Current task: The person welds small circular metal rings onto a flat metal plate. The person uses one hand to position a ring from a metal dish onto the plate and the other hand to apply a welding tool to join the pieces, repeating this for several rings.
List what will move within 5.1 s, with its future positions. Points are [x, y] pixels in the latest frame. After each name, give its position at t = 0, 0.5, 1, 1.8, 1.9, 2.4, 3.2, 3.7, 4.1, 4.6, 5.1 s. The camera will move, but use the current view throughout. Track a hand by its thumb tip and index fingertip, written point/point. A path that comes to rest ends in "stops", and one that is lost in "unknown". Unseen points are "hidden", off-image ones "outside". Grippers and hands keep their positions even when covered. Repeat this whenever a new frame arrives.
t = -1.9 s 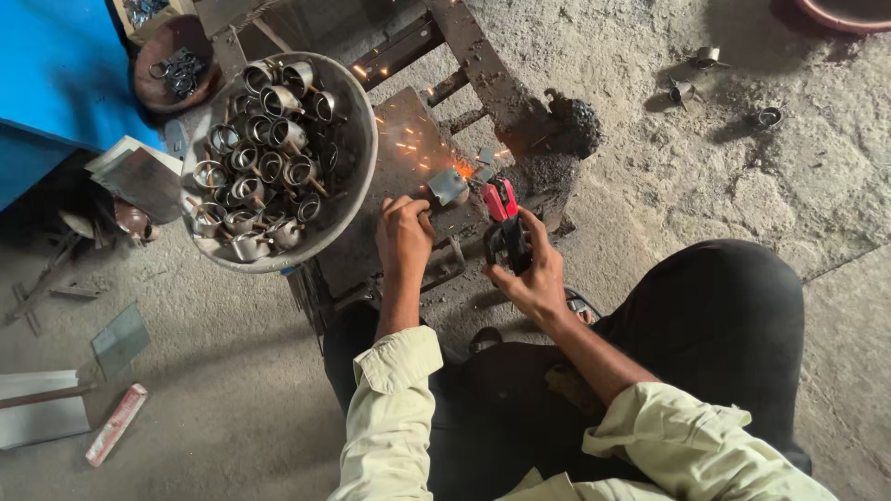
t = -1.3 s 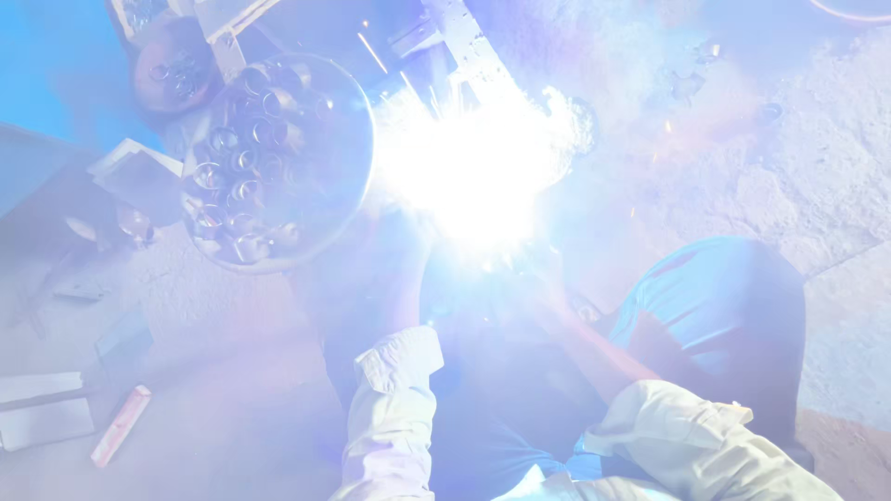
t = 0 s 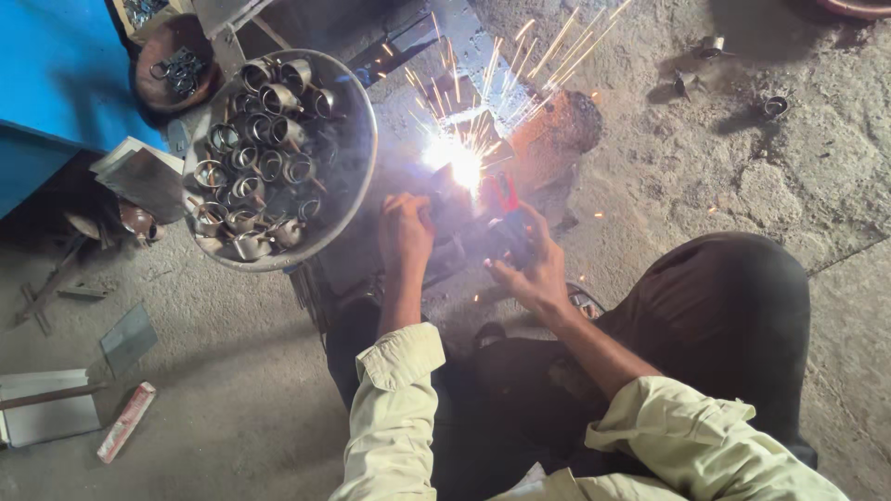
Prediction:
red and black welding electrode holder: [508, 220] [508, 220] [514, 218] [507, 222] [507, 223] [506, 220] [591, 193] [602, 190] [599, 201] stops
metal ring with square plate and pin: [444, 181] [445, 181] [446, 183] [446, 182] [446, 183] [445, 182] [453, 184] [437, 173] [642, 35] [662, 96] [662, 96]
left hand: [423, 210]/[430, 200] [425, 210]/[428, 205] [423, 211]/[427, 204] [424, 211]/[429, 206] [423, 211]/[429, 204] [421, 209]/[428, 204] [423, 210]/[425, 198] [437, 175]/[431, 184] [440, 179]/[439, 157] [350, 214]/[345, 194] [344, 222]/[338, 193]
right hand: [489, 262]/[519, 202] [490, 262]/[520, 204] [492, 257]/[528, 203] [488, 263]/[522, 204] [489, 267]/[519, 208] [490, 265]/[517, 209] [565, 209]/[605, 178] [585, 205]/[618, 183] [579, 217]/[616, 189] stops

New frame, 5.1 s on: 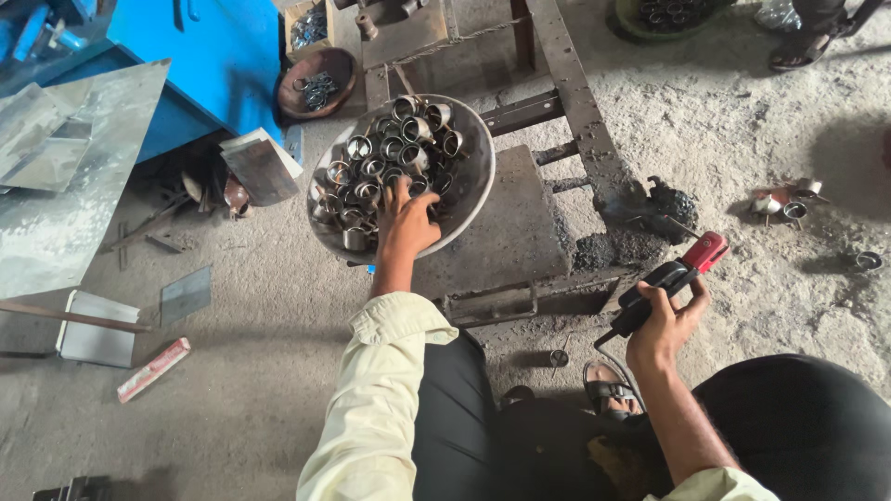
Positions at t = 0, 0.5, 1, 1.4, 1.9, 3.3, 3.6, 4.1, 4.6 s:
red and black welding electrode holder: [671, 278] [668, 281] [644, 278] [677, 265] [640, 277] [583, 275] stops
metal ring with square plate and pin: hidden [416, 182] [547, 232] [537, 234] stops
left hand: [431, 226]/[435, 200] [415, 190]/[417, 179] [530, 237]/[532, 228] [512, 248]/[513, 236] [491, 234]/[493, 226] [506, 247]/[507, 241] stops
right hand: [649, 288]/[690, 274] [651, 290]/[691, 277] [616, 293]/[666, 271] [642, 276]/[699, 252] [619, 288]/[652, 264] [556, 308]/[601, 266] [556, 303]/[591, 271] [557, 305]/[600, 264] [556, 306]/[601, 262]

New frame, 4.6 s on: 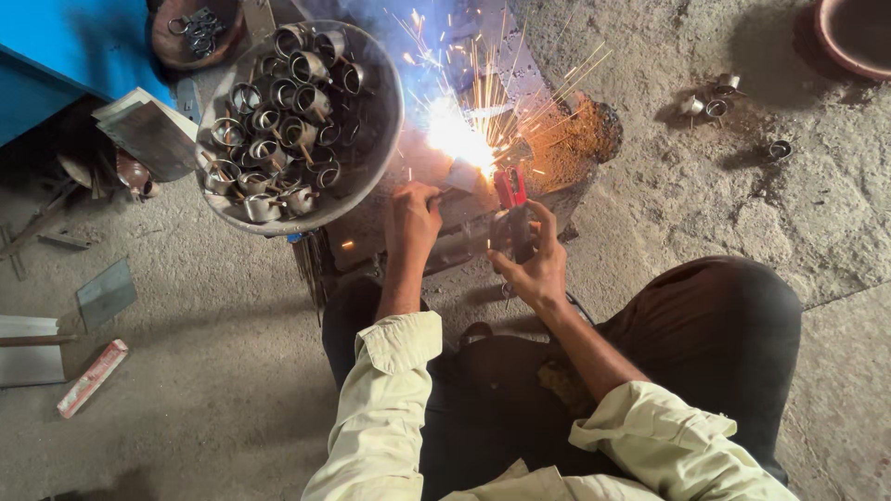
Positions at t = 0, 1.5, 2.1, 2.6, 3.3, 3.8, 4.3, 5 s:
red and black welding electrode holder: [514, 214] [573, 195] [612, 208] [614, 208] [614, 209] [604, 212] [601, 194] [603, 190]
metal ring with square plate and pin: [464, 175] [467, 177] [458, 164] [553, 4] [623, 6] stops
metal ring with embossed square plate and pin: [260, 207] [260, 207] [260, 207] [260, 207] [268, 215] [375, 194] [475, 193] [468, 185]
left hand: [436, 199]/[439, 193] [436, 200]/[437, 192] [426, 180]/[425, 168] [498, 134]/[479, 93] [285, 219]/[284, 199] [347, 197]/[342, 186] [457, 205]/[453, 197] [441, 201]/[448, 191]
right hand: [492, 253]/[529, 201] [552, 219]/[597, 181] [601, 210]/[634, 202] [600, 214]/[634, 200] [600, 215]/[637, 203] [593, 217]/[629, 203] [566, 213]/[622, 186] [567, 208]/[625, 182]

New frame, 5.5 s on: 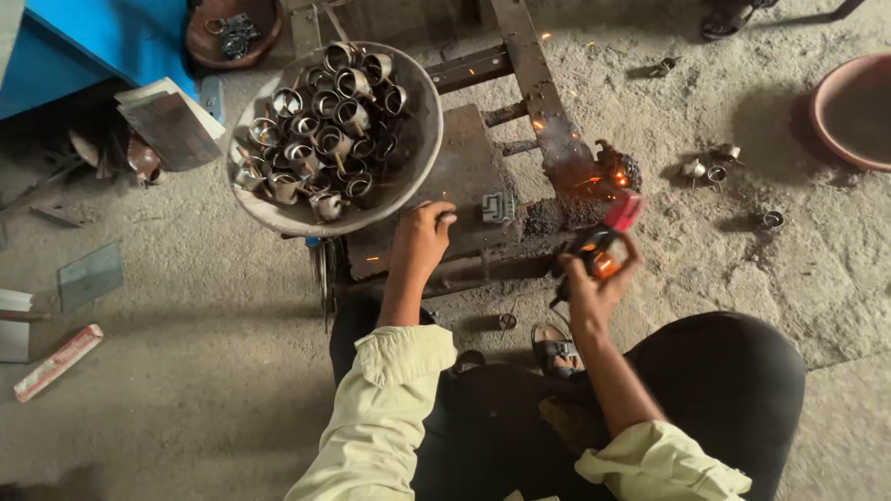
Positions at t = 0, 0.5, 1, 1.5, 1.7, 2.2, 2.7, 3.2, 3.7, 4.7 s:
red and black welding electrode holder: [601, 244] [541, 253] [538, 253] [538, 253] [541, 250] [539, 251] [542, 251] [537, 250] [569, 247] [609, 256]
metal ring with embossed square plate and pin: [497, 207] [495, 209] [494, 209] [496, 210] [497, 205] [498, 207] [496, 208] [497, 206] [495, 211] [526, 192]
left hand: [449, 216]/[450, 208] [464, 225]/[467, 218] [463, 226]/[467, 218] [463, 226]/[469, 218] [465, 228]/[471, 217] [455, 229]/[469, 217] [463, 227]/[469, 221] [465, 225]/[471, 218] [467, 228]/[470, 221] [507, 187]/[505, 197]
right hand: [570, 259]/[620, 234] [514, 285]/[560, 246] [510, 286]/[556, 245] [512, 286]/[556, 244] [513, 285]/[544, 242] [516, 286]/[553, 243] [516, 281]/[555, 242] [512, 285]/[553, 245] [540, 275]/[588, 241] [593, 255]/[631, 251]

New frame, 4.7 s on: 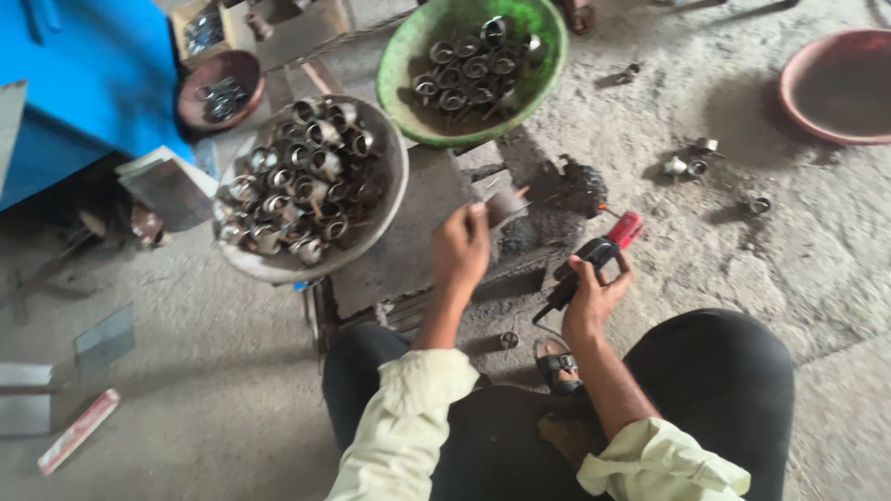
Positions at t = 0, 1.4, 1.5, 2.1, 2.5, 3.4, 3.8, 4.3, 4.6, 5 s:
red and black welding electrode holder: [594, 260] [583, 262] [579, 263] [565, 266] [538, 265] [516, 270] stops
metal ring with embossed square plate and pin: [503, 207] [727, 202] stops
left hand: [481, 205]/[482, 214] [448, 241]/[441, 238] [457, 241]/[454, 241] [456, 250]/[459, 243] [435, 241]/[434, 235] [448, 255]/[451, 250] stops
right hand: [578, 261]/[616, 253] [563, 273]/[607, 254] [556, 277]/[601, 256] [542, 283]/[586, 254] [517, 296]/[559, 257] [496, 305]/[533, 258] stops

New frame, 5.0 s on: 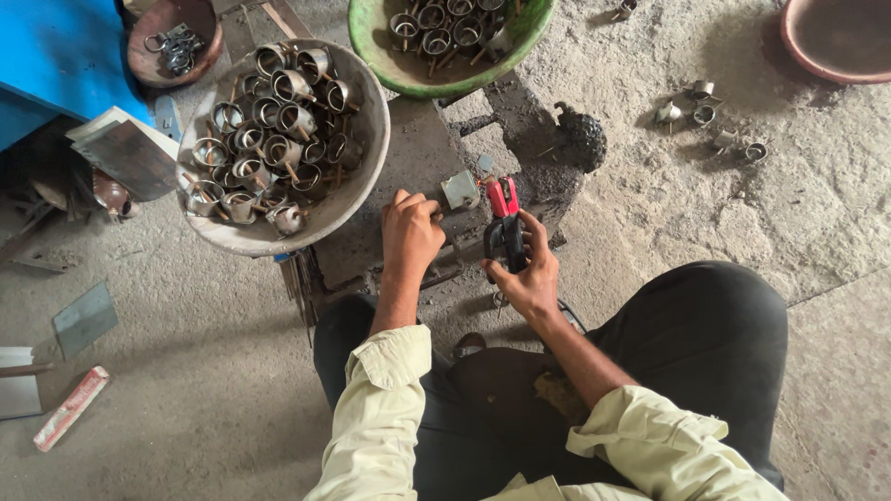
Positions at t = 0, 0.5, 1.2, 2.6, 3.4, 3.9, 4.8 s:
red and black welding electrode holder: [507, 223] [506, 220] [509, 220] [501, 224] [509, 214] [506, 218] [569, 208]
metal ring with square plate and pin: [461, 191] [459, 188] [457, 184] [456, 190] [462, 186] [448, 170] [449, 185]
right hand: [486, 263]/[517, 212] [484, 258]/[521, 205] [484, 259]/[517, 208] [483, 262]/[517, 211] [490, 253]/[525, 212] [492, 253]/[513, 210] [561, 212]/[588, 202]

